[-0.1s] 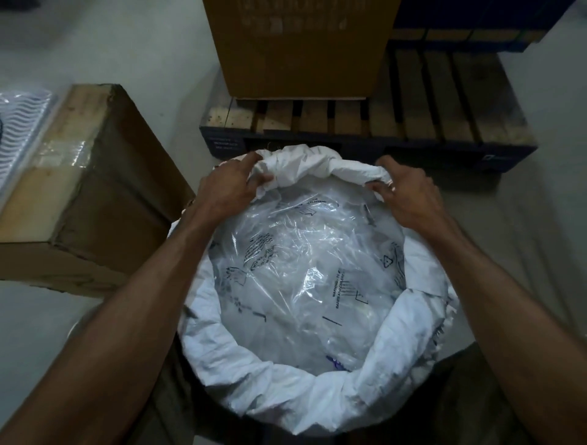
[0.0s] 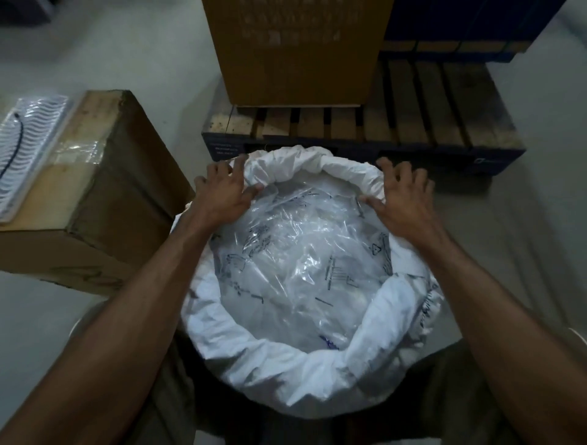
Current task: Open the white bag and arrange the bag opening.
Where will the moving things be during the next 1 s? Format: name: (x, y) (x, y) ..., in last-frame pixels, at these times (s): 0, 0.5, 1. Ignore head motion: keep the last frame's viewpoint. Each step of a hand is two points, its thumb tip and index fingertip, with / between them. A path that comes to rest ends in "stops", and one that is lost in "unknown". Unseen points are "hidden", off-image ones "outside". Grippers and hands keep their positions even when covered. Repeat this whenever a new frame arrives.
white sack of clear plastic bags: (307, 278) (308, 338) (308, 336)
left hand: (259, 185)/(245, 160) (260, 367)/(244, 363) (271, 335)/(269, 312)
right hand: (363, 197)/(381, 167) (346, 356)/(377, 367) (349, 335)/(353, 324)

